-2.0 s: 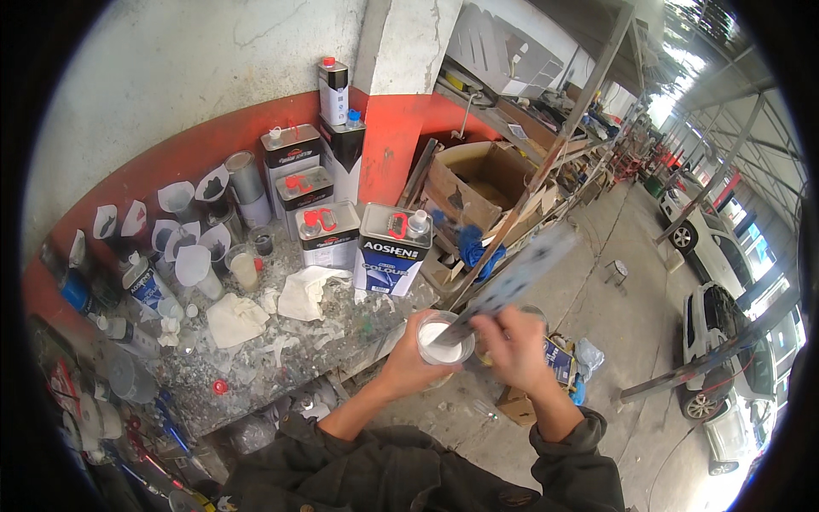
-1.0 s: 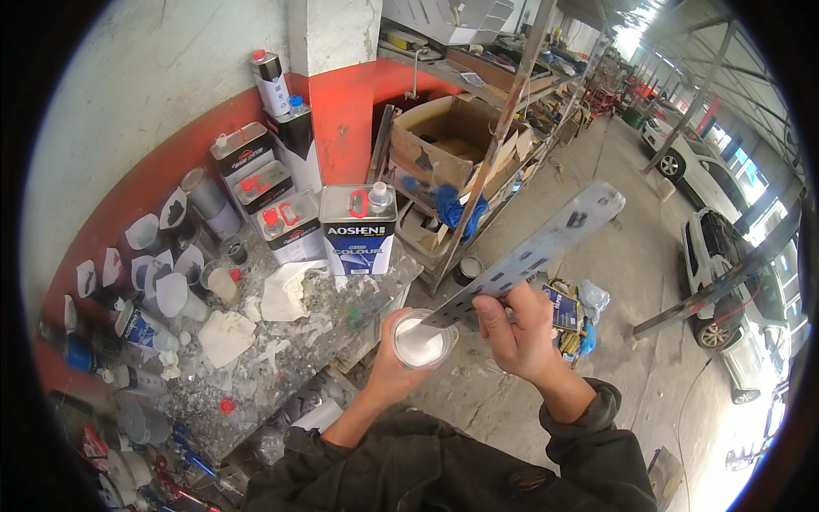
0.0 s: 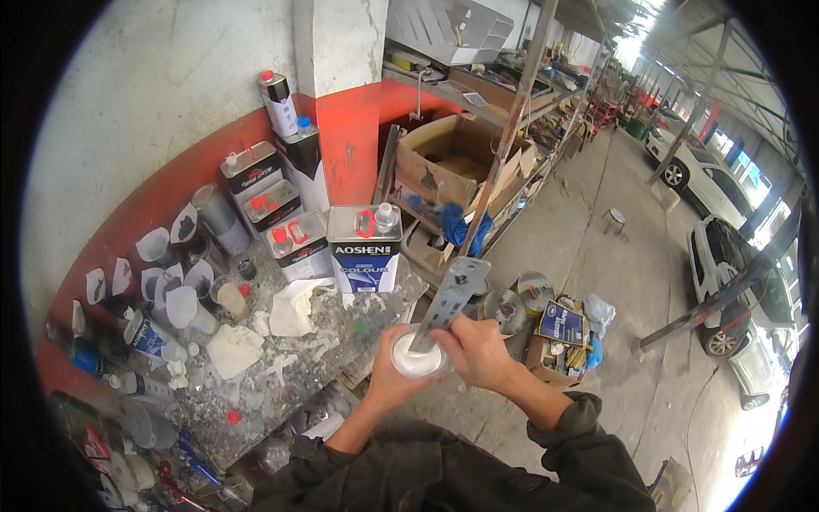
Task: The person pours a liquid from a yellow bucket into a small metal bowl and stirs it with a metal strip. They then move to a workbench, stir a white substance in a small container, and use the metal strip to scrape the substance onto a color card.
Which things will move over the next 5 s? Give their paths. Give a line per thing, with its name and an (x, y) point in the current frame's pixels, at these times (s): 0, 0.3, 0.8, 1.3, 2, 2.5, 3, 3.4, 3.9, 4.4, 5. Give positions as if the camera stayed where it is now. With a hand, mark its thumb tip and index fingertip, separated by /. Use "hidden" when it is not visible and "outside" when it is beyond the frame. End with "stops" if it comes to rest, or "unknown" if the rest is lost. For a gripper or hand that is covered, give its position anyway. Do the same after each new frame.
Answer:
clear plastic cup of white paint: (418, 353) (418, 354) (424, 356) (436, 360) (429, 367) (426, 376) (386, 400) (332, 395) (346, 370) (356, 359) (371, 315)
perforated metal stirring strip: (447, 303) (439, 305) (466, 282) (536, 282) (471, 309) (512, 309) (408, 306) (304, 316) (281, 328) (286, 326) (322, 244)
blue and white AOSHEN metal can: (365, 250) (365, 250) (365, 250) (365, 250) (365, 250) (365, 250) (365, 250) (362, 248) (377, 231) (354, 213) (356, 211)
left hand: (443, 374)/(409, 326) (441, 375)/(410, 326) (444, 378)/(421, 327) (450, 384)/(433, 329) (442, 396)/(429, 338) (430, 410)/(436, 348) (391, 432)/(390, 367) (351, 420)/(324, 370) (372, 382)/(331, 354) (386, 367)/(340, 347) (393, 329)/(360, 295)
right hand: (439, 327)/(452, 323) (432, 330)/(450, 332) (449, 327)/(470, 326) (474, 328)/(494, 330) (455, 341)/(465, 337) (464, 350)/(470, 342) (414, 277)/(420, 265) (379, 246)/(355, 202) (383, 226)/(348, 194) (367, 210)/(324, 190) (356, 270)/(347, 255)

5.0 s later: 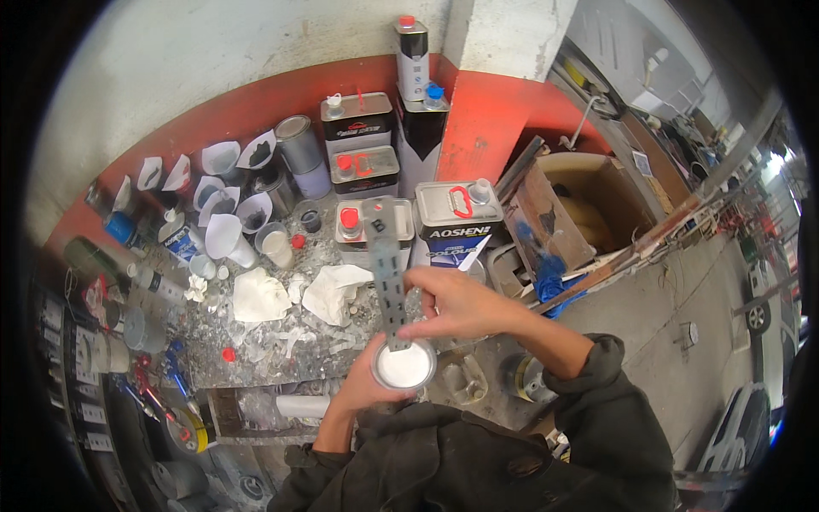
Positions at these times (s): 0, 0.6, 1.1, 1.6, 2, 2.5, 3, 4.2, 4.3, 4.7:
clear plastic cup of white paint: (404, 365) (417, 354) (418, 357) (415, 359) (415, 360) (422, 350) (421, 326) (426, 313) stops
perforated metal stirring strip: (386, 273) (497, 286) (535, 294) (480, 303) (541, 310) (568, 253) (506, 228) (425, 275) (421, 271) (401, 259)
left hand: (417, 394)/(405, 335) (430, 383)/(426, 318) (432, 385)/(433, 320) (429, 385)/(434, 322) (414, 389)/(442, 329) (439, 366)/(481, 320) (442, 329)/(473, 275) (434, 340)/(407, 295) (426, 346)/(399, 297) (407, 299)/(402, 284)
right hand: (409, 328)/(410, 298) (442, 335)/(456, 325) (454, 339)/(472, 334) (442, 335)/(461, 337) (448, 347)/(456, 334) (529, 278)/(531, 278) (484, 256)/(489, 256) (428, 293)/(438, 290) (425, 297)/(430, 291) (498, 229)/(495, 215)

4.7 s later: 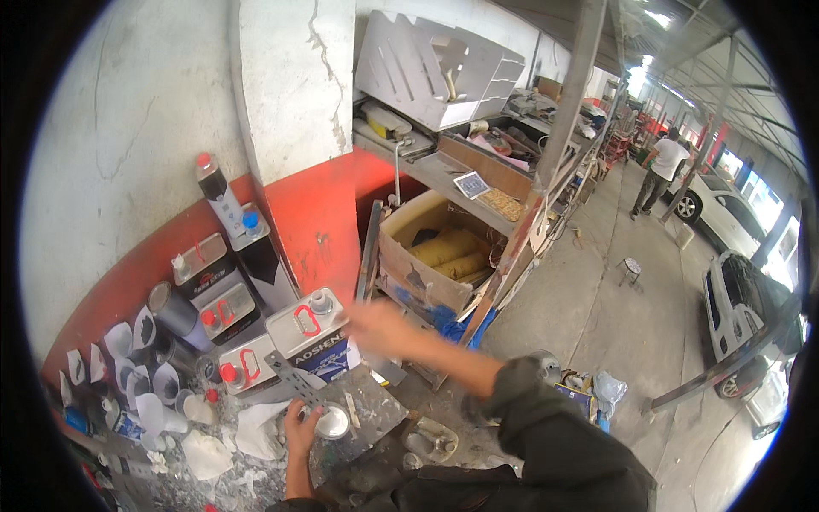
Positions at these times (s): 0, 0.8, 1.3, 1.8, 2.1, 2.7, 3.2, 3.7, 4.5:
perforated metal stirring strip: (297, 381) (303, 379) (302, 380) (292, 378) (297, 380) (305, 373) (304, 373) (298, 355) (295, 350)
small patterned card: hidden hidden hidden hidden hidden (419, 313) (343, 403) (326, 404) (325, 409)
left hand: (319, 414)/(310, 402) (321, 409)/(315, 405) (324, 408)/(319, 402) (318, 405)/(313, 404) (317, 403)/(315, 410) (321, 401)/(314, 402) (311, 389)/(306, 391) (302, 371)/(298, 372) (299, 365)/(296, 361)
right hand: (349, 331)/(341, 318) (474, 167)/(480, 166) (495, 203)/(497, 185) (487, 184)/(487, 186) (489, 184)/(489, 182) (419, 300)/(417, 309) (357, 406)/(361, 400) (340, 401)/(342, 397) (346, 407)/(343, 405)

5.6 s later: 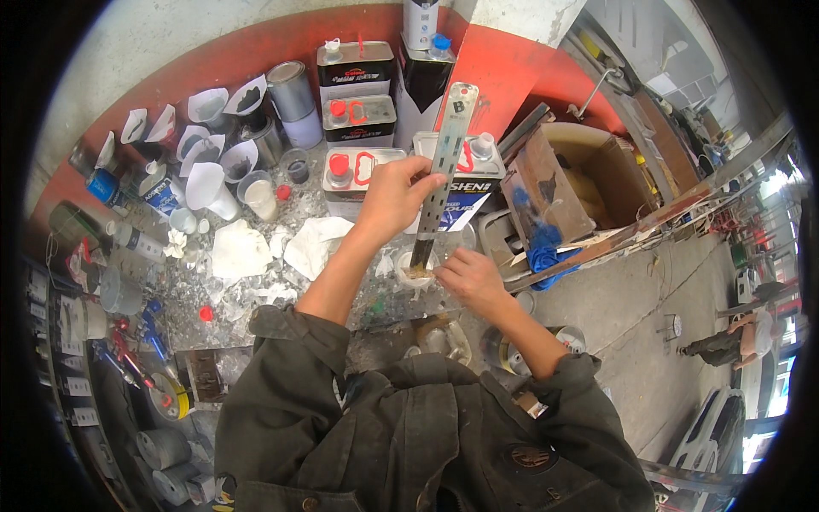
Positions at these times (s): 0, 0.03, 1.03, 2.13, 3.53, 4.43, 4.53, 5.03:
small patterned card: (421, 273) (421, 272) (425, 251) (419, 268) (427, 255) (428, 252) (420, 264) (418, 269)
left hand: (440, 179)/(434, 174) (439, 182)/(432, 177) (445, 194)/(439, 191) (441, 183)/(436, 177) (436, 211)/(427, 211) (438, 191)/(427, 196) (439, 190)/(428, 194) (436, 187)/(432, 182)
right hand: (445, 281)/(442, 274) (446, 280)/(443, 274) (451, 262)/(451, 256) (449, 276)/(441, 268) (448, 265)/(447, 261) (447, 263)/(447, 259) (443, 268)/(444, 265) (439, 272)/(440, 270)

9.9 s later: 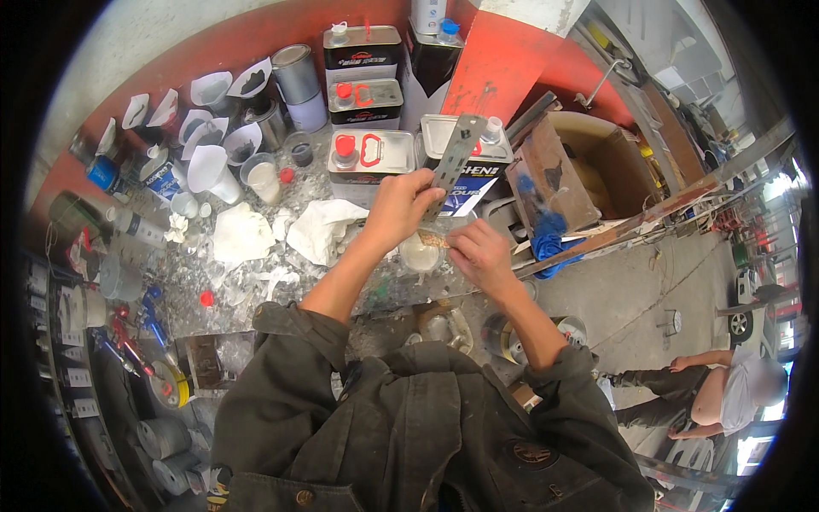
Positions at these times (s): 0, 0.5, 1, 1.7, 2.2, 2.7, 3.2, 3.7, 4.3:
perforated metal stirring strip: (450, 170) (452, 161) (448, 155) (446, 157) (446, 154) (442, 155) (435, 193) (439, 177) (446, 155)
small patterned card: (434, 239) (427, 246) (431, 241) (426, 256) (426, 244) (419, 266) (430, 257) (427, 242) (428, 242)
left hand: (440, 193)/(429, 191) (444, 181)/(436, 178) (443, 178)/(435, 175) (443, 174)/(435, 172) (443, 173)/(436, 171) (440, 167)/(435, 163) (431, 213)/(421, 212) (432, 203)/(422, 199) (439, 186)/(428, 184)
right hand: (453, 251)/(454, 244) (447, 252)/(449, 250) (449, 252)/(451, 249) (447, 261)/(445, 256) (448, 251)/(445, 243) (439, 269)/(436, 264) (450, 265)/(446, 257) (444, 253)/(443, 244) (445, 254)/(442, 246)

